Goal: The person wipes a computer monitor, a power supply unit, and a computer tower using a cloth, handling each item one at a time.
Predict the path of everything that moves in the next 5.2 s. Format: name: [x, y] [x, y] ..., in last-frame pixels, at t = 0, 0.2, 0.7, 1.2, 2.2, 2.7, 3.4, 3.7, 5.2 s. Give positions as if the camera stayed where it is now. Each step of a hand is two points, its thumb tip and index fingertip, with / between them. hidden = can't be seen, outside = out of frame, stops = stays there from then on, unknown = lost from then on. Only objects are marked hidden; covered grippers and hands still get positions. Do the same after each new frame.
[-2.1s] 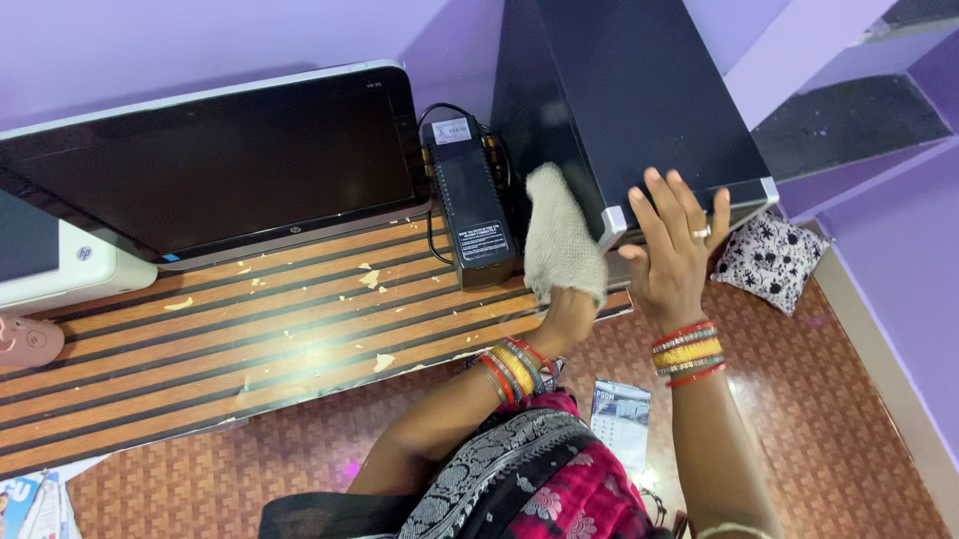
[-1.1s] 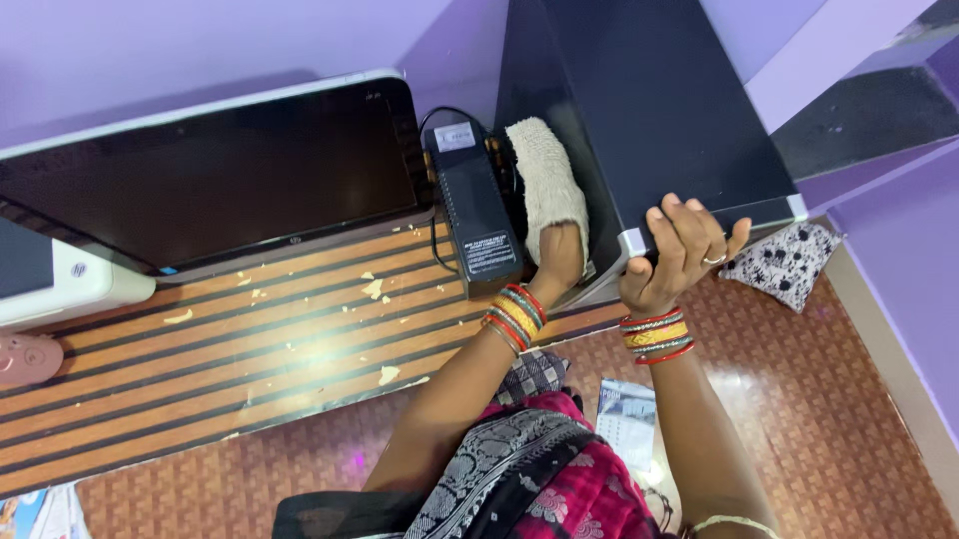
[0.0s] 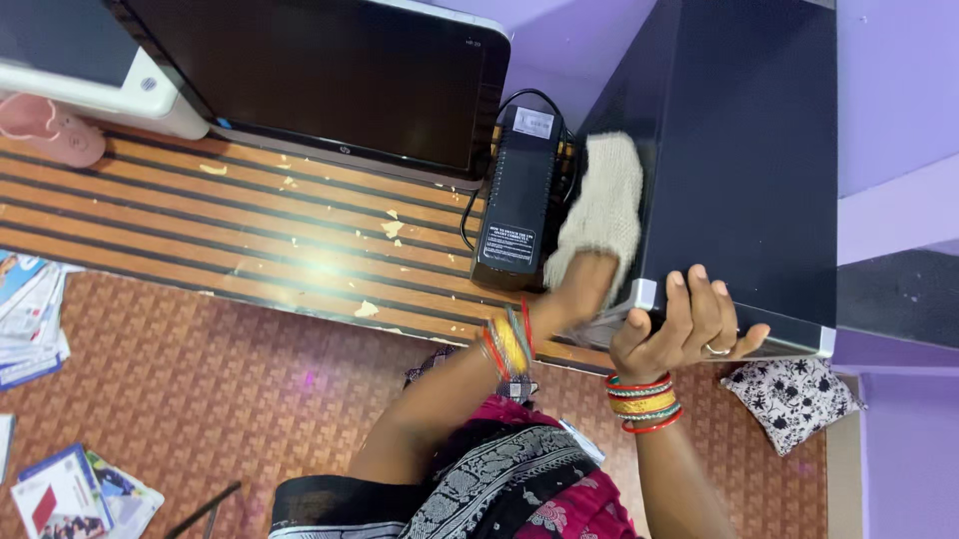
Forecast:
beige woven cloth: [602, 202] [591, 157] [571, 219] [566, 219] [562, 242] [581, 223] [598, 246] [540, 299] [647, 284]
left hand: [613, 242]/[623, 216] [599, 188]/[608, 183] [572, 254]/[583, 245] [579, 217]/[598, 210] [572, 239]/[591, 241] [592, 293]/[599, 271] [613, 318]/[623, 300] [568, 335]/[568, 324] [690, 342]/[691, 311]
right hand: [639, 311]/[672, 273] [637, 311]/[668, 273] [638, 316]/[665, 280] [629, 314]/[657, 285] [641, 325]/[671, 298] [633, 325]/[662, 293] [755, 345]/[758, 309] [759, 348]/[760, 307] [789, 359]/[772, 313]

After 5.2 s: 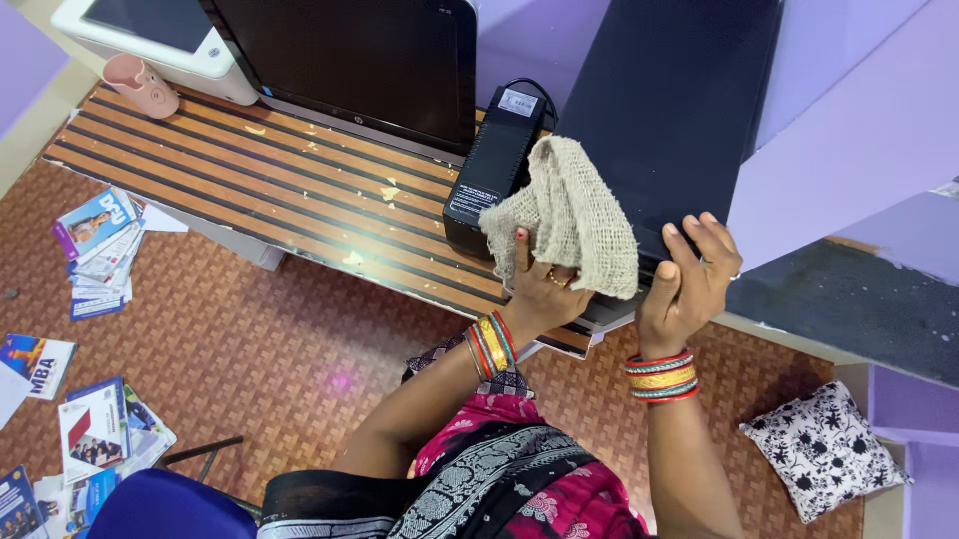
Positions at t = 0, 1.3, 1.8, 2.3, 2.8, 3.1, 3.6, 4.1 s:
beige woven cloth: [572, 217] [651, 177] [647, 129] [670, 100] [667, 165] [645, 122] [668, 143] [616, 173]
left hand: [610, 274]/[610, 243] [699, 229]/[721, 180] [696, 141]/[693, 91] [719, 79]/[717, 36] [717, 213]/[730, 163] [685, 105]/[684, 64] [751, 153]/[745, 100] [646, 223]/[642, 175]
right hand: [663, 259]/[664, 230] [678, 277]/[714, 241] [676, 284]/[717, 247] [679, 273]/[720, 235] [694, 282]/[721, 236] [689, 275]/[717, 234] [700, 277]/[726, 234] [685, 280]/[714, 239]

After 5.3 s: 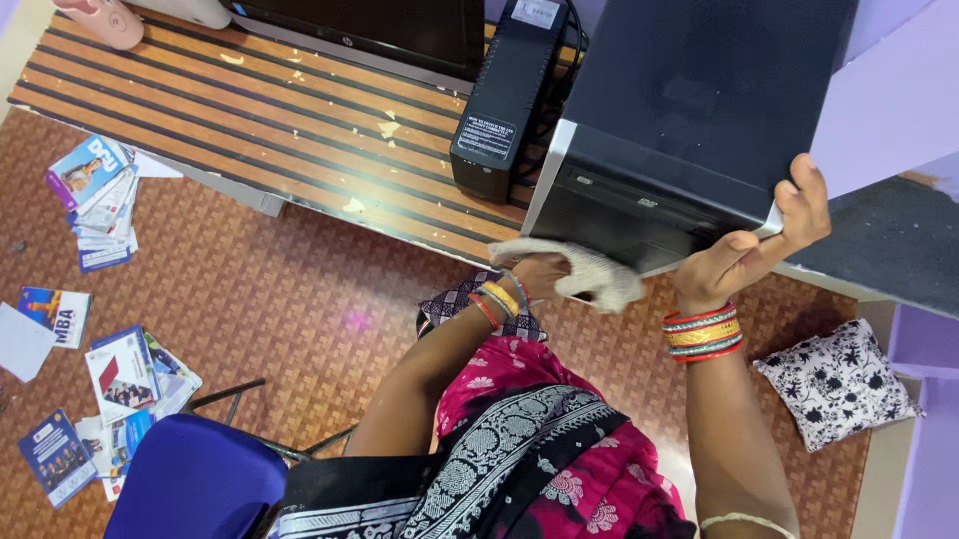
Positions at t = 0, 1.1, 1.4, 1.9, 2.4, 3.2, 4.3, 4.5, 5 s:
beige woven cloth: [584, 273] [604, 264] [607, 242] [574, 245] [562, 239] [568, 249] [572, 189] [571, 239] [634, 249]
left hand: [561, 290]/[568, 278] [596, 280]/[597, 247] [600, 260]/[606, 231] [594, 249]/[587, 223] [602, 255]/[597, 228] [589, 272]/[590, 241] [592, 239]/[588, 206] [590, 271]/[592, 244] [614, 277]/[627, 258]
right hand: [747, 244]/[778, 183] [724, 243]/[797, 189] [728, 237]/[788, 183] [654, 230]/[738, 223] [615, 230]/[643, 188] [636, 228]/[657, 187] [592, 296]/[620, 256] [560, 279]/[573, 235] [667, 271]/[655, 258]

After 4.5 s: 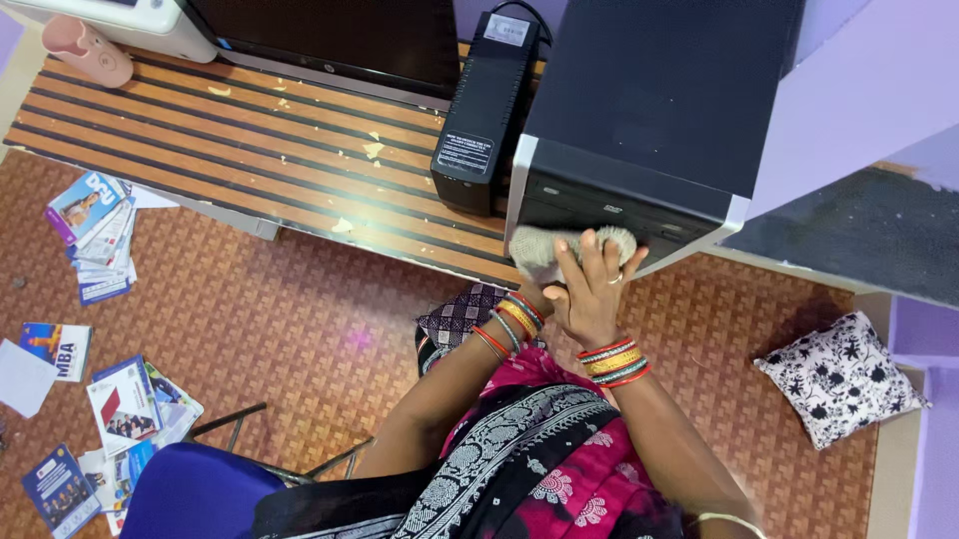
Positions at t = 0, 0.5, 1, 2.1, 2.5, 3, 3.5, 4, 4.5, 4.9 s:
beige woven cloth: [562, 250] [621, 257] [606, 294] [615, 141] [626, 261] [506, 234] [445, 132] [449, 46] [444, 81] [432, 95]
left hand: [582, 280]/[583, 254] [604, 285]/[617, 266] [583, 310]/[590, 303] [651, 210]/[648, 169] [602, 281]/[619, 259] [515, 259]/[511, 224] [391, 126]/[461, 134] [418, 85]/[431, 66] [418, 109]/[434, 82] [396, 133]/[419, 128]
right hand: [550, 288]/[561, 244] [652, 277]/[639, 264] [629, 306]/[665, 283] [671, 168]/[696, 110] [623, 272]/[634, 252] [504, 287]/[507, 263] [401, 187]/[422, 138] [426, 88]/[437, 53] [420, 114]/[439, 84] [394, 143]/[394, 119]

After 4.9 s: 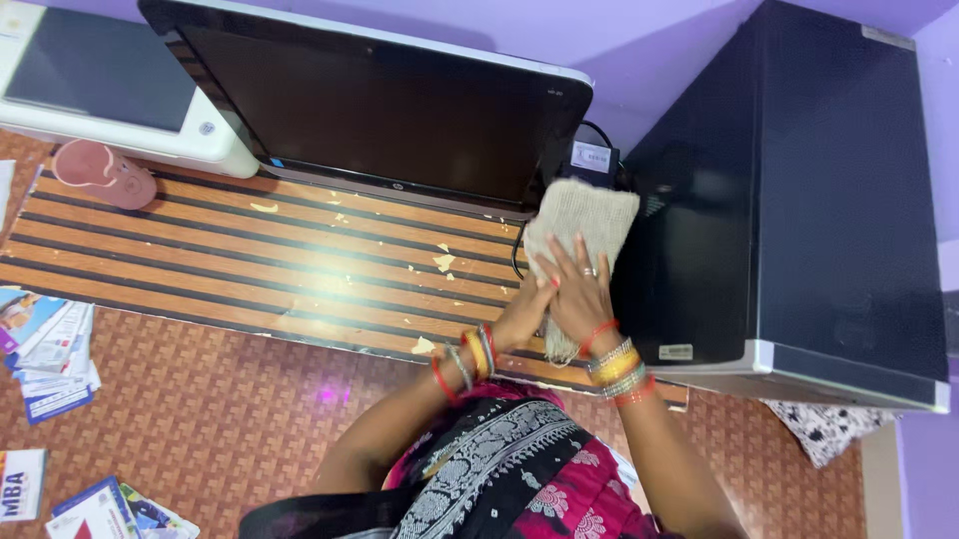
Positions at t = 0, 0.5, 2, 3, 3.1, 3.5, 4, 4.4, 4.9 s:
beige woven cloth: [580, 237] [575, 198] [484, 350] [328, 109] [312, 130] [283, 72] [274, 75] [336, 78] [227, 6]
left hand: [553, 278]/[547, 257] [538, 233]/[532, 221] [489, 407]/[489, 341] [262, 132]/[298, 132] [275, 140]/[306, 141] [210, 84]/[238, 85] [226, 101]/[239, 90] [311, 136]/[315, 87] [240, 51]/outside
right hand: [544, 284]/[536, 257] [537, 223]/[562, 193] [544, 370]/[504, 336] [303, 144]/[311, 125] [309, 164]/[311, 146] [293, 121]/[297, 109] [288, 104]/[297, 94] [312, 83]/[322, 72] [231, 7]/outside

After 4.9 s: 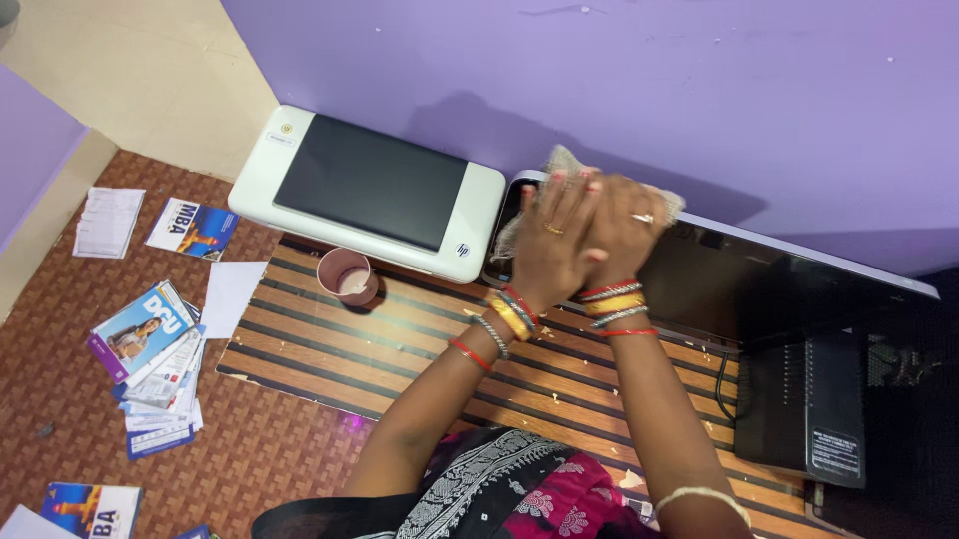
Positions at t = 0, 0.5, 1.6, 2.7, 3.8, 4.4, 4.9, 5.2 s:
beige woven cloth: [587, 198] [730, 234] [868, 274] [621, 206] [891, 291] [876, 274] [658, 218] [557, 192]
left hand: [608, 248]/[592, 185] [700, 280]/[695, 210] [858, 258]/[827, 245] [590, 190]/[584, 159] [910, 267]/[870, 267] [843, 254]/[809, 250] [614, 208]/[609, 185] [518, 208]/[497, 165]
right hand: [579, 193]/[598, 169] [661, 219]/[684, 198] [856, 248]/[847, 247] [604, 199]/[617, 177] [917, 260]/[903, 263] [852, 256]/[847, 243] [616, 212]/[627, 191] [505, 207]/[518, 173]

